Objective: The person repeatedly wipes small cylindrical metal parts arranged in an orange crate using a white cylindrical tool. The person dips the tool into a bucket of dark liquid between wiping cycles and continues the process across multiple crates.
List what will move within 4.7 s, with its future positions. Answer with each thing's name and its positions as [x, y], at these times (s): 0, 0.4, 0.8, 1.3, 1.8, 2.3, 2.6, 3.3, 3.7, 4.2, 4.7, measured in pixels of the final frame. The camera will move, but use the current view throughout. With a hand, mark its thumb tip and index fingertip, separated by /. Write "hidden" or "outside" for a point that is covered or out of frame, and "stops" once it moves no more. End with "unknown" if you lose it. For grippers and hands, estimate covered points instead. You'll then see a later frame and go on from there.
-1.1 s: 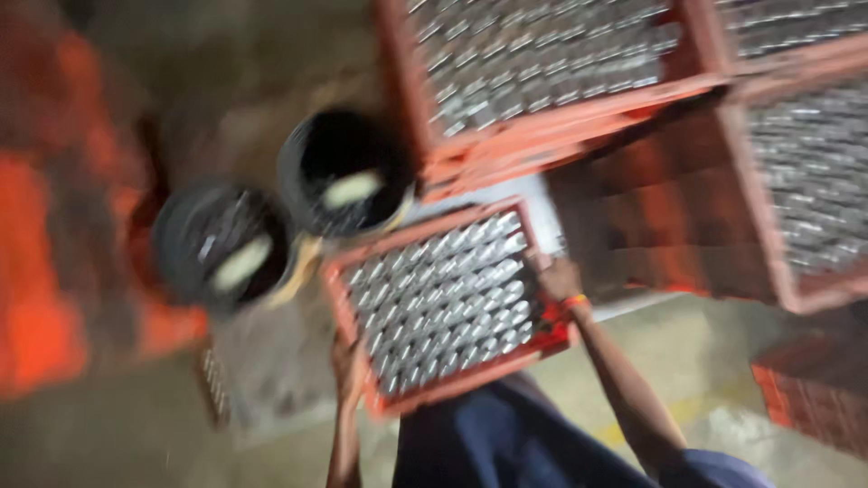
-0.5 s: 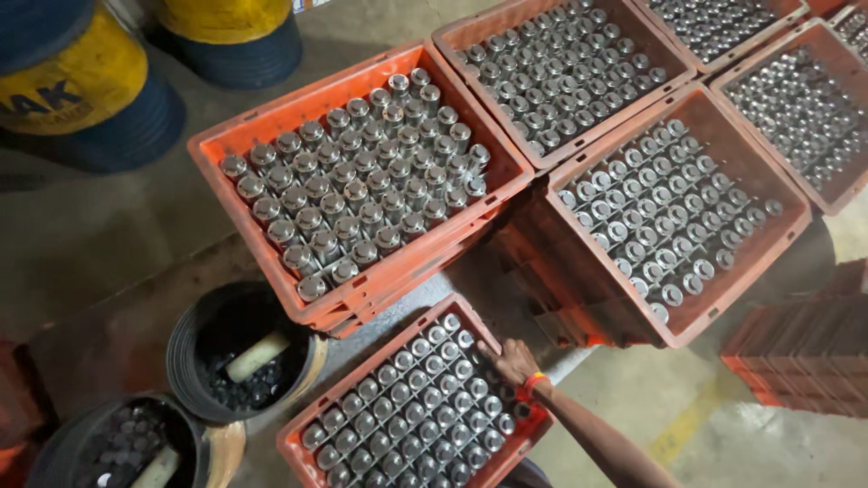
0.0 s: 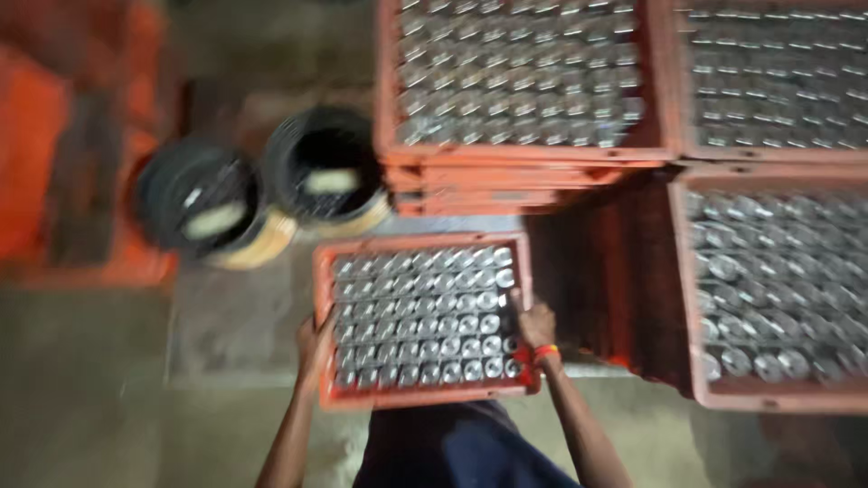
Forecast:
orange crate of metal parts: [425, 320] [437, 321] [403, 325] stops
shiny metal cylinder: [365, 310] [365, 310] [365, 310] [365, 310] [365, 310] [365, 310] [365, 310] [365, 310] [386, 311] [412, 312] [363, 312]
left hand: [337, 308]/[335, 320] [352, 303]/[345, 309] [365, 271]/[349, 253] [370, 257]/[356, 247] [372, 278]/[364, 254] [373, 280]/[354, 261] [373, 279]/[362, 267] [374, 316]/[373, 285] [379, 299]/[363, 281] [349, 297]/[355, 285] [375, 341]/[373, 315]
right hand: [511, 288]/[525, 305] [525, 278]/[548, 285] [391, 274]/[393, 253] [384, 262]/[387, 249] [393, 278]/[394, 252] [385, 287]/[381, 269] [389, 283]/[394, 270] [403, 302]/[395, 283] [390, 303]/[388, 293] [427, 288]/[420, 279] [401, 325]/[395, 315]

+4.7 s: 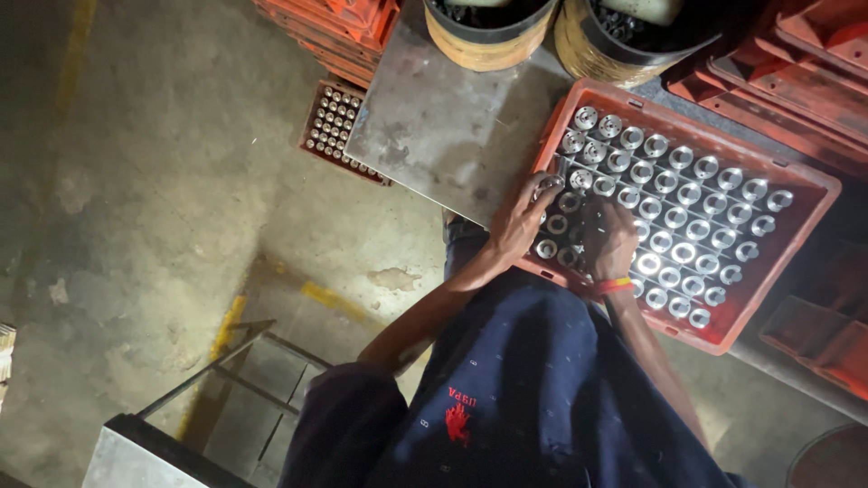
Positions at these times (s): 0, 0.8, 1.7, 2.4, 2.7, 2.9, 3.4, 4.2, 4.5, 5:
shiny metal cylinder: [551, 183] [561, 168] stops
shiny metal cylinder: [557, 224] hidden hidden [575, 231] [602, 245] [567, 244] [561, 224] [561, 224] [561, 224] hidden
shiny metal cylinder: [547, 248] [547, 248] [547, 248] [547, 248] hidden hidden hidden [567, 260] [598, 256] [562, 253]
left hand: [543, 208]/[562, 182] [546, 200]/[548, 167] [547, 227]/[553, 195] [548, 232]/[538, 214] [548, 212]/[544, 197] [544, 256]/[549, 219] [549, 250]/[569, 234] [539, 250]/[527, 237] [540, 254]/[548, 244] [562, 218]/[564, 208]
right hand: [589, 208]/[592, 194] [569, 205]/[573, 197] [569, 234]/[580, 208] [579, 241]/[583, 230] [609, 231]/[609, 218] [565, 255]/[574, 228] [572, 261]/[574, 245] [592, 264]/[594, 256] [583, 260]/[586, 250] [613, 219]/[618, 204]

